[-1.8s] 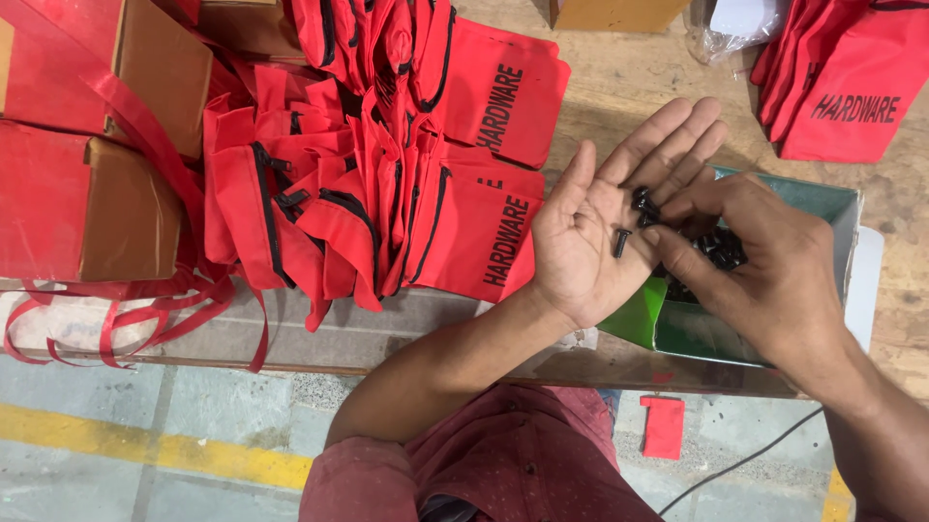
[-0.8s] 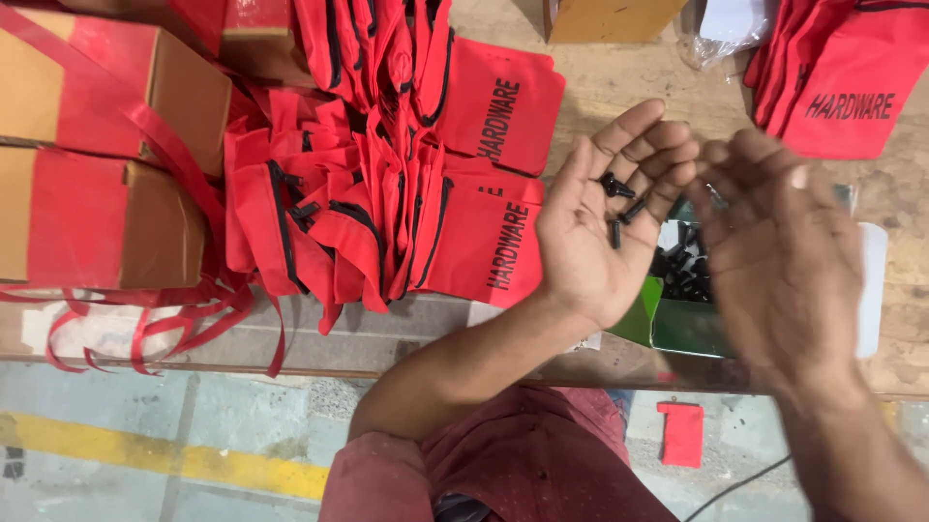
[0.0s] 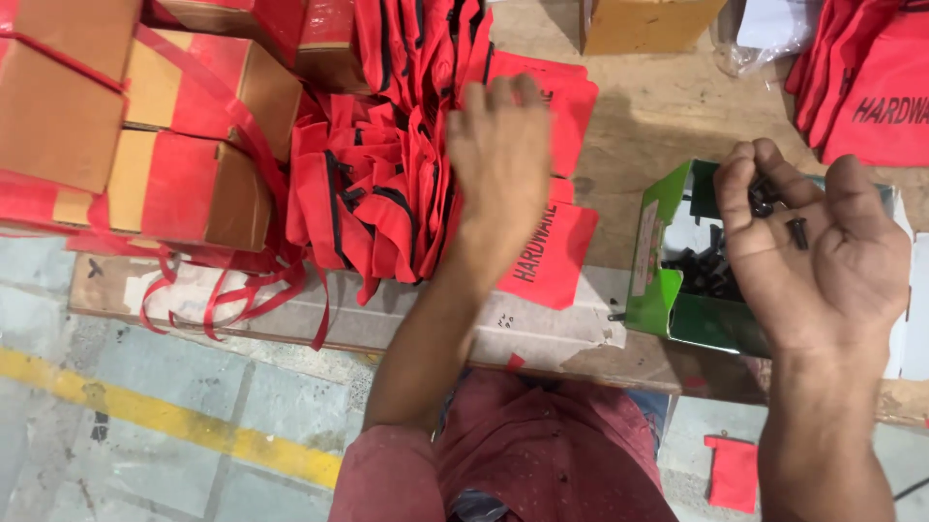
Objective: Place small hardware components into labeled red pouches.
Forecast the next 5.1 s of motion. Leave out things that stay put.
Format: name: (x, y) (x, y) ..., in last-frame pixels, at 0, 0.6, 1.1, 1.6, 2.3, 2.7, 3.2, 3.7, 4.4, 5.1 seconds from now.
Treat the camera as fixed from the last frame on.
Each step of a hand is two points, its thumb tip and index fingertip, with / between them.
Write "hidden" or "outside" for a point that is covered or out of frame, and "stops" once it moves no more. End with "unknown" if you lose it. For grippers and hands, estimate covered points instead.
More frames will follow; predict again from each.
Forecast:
bunch of black screws: (772, 206) (793, 175) hidden hidden hidden hidden hidden hidden hidden hidden
red HARDWARE zip pouch: (559, 109) (583, 74) (684, 58) (676, 52) (710, 44) (800, 42) outside (857, 145) stops
left hand: (538, 110)/(520, 83) (562, 117)/(585, 81) (691, 127)/(716, 105) (701, 130)/(713, 112) (683, 127)/(730, 96) (723, 116)/(773, 99) (651, 175)/(682, 150) (637, 214)/(659, 193) (688, 284)/(687, 261) (582, 172)/(631, 153)
right hand: (863, 168)/(793, 151) (822, 130)/(766, 137) (721, 35)/(698, 50) (701, 78)/(695, 90) (738, 42)/(729, 29) (809, 86)/(813, 25) outside (894, 217)/(883, 205) (711, 325)/(689, 306) (737, 226)/(723, 205)

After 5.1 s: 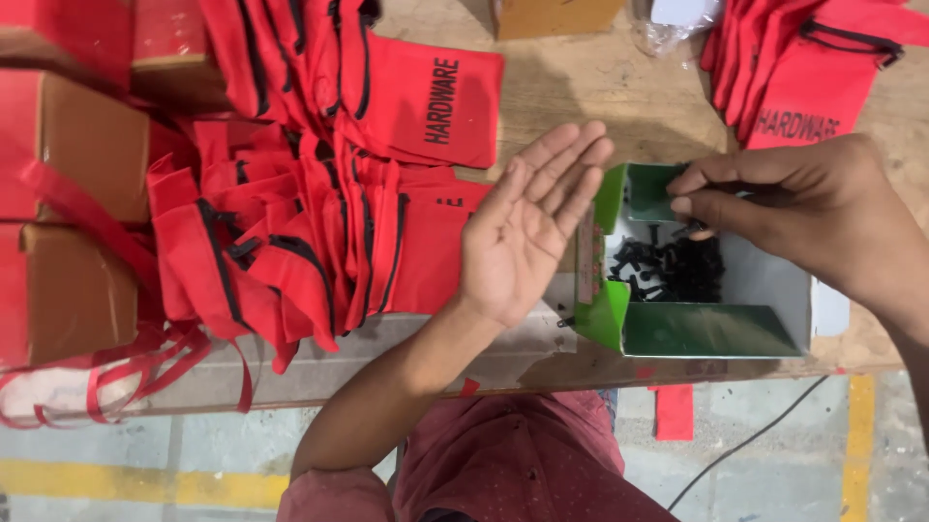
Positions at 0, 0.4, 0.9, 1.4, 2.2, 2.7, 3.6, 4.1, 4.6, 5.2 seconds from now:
bunch of black screws: hidden (538, 212) (535, 200) (547, 200) (544, 195) (548, 193) (543, 186) (631, 213) (682, 223) (735, 251)
left hand: (518, 164)/(573, 132) (494, 160)/(556, 134) (497, 154)/(566, 134) (499, 153)/(568, 131) (509, 156)/(575, 122) (484, 148)/(569, 112) (475, 142)/(568, 90) (536, 181)/(662, 74) (643, 222)/(777, 134) (421, 117)/(393, 83)
right hand: (697, 208)/(681, 185) (562, 191)/(545, 167) (575, 192)/(552, 168) (596, 167)/(570, 141) (708, 239)/(676, 212) (692, 234)/(677, 202) (647, 197)/(642, 133) (792, 184)/(691, 152) (796, 195)/(697, 161) (822, 232)/(763, 199)

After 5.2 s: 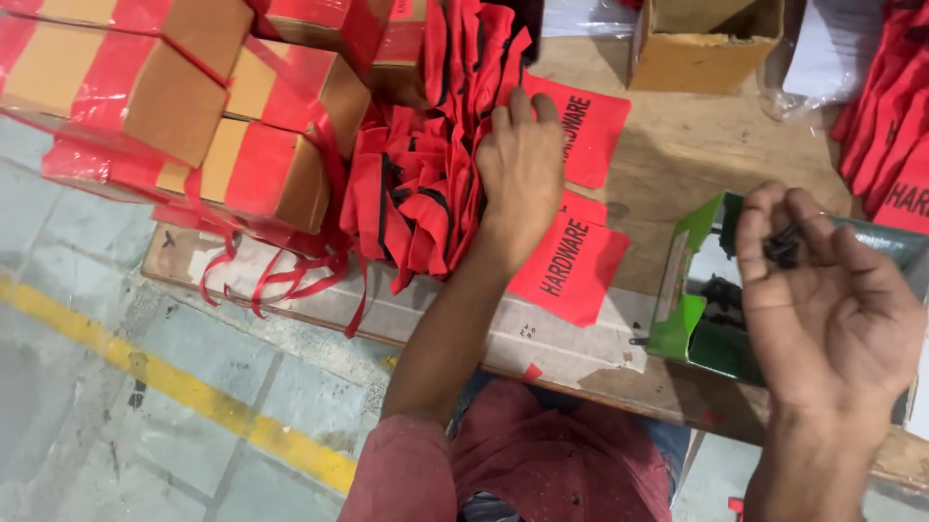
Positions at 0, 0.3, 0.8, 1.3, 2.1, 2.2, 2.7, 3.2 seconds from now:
bunch of black screws: (782, 246) (762, 241) (790, 230) hidden hidden hidden hidden hidden
red HARDWARE zip pouch: (578, 130) (494, 70) (610, 66) (699, 113) (683, 78) (684, 74) (685, 75) (836, 87)
left hand: (547, 136)/(533, 110) (495, 111)/(495, 111) (579, 98)/(590, 70) (683, 170)/(700, 150) (682, 158)/(710, 139) (683, 157)/(710, 137) (677, 157)/(709, 120) (764, 119)/(847, 88)
right hand: (858, 234)/(807, 204) (806, 231)/(761, 202) (797, 237)/(781, 192) (802, 122)/(772, 101) (692, 120)/(687, 124) (690, 121)/(681, 126) (705, 112)/(673, 101) (775, 148)/(782, 96)

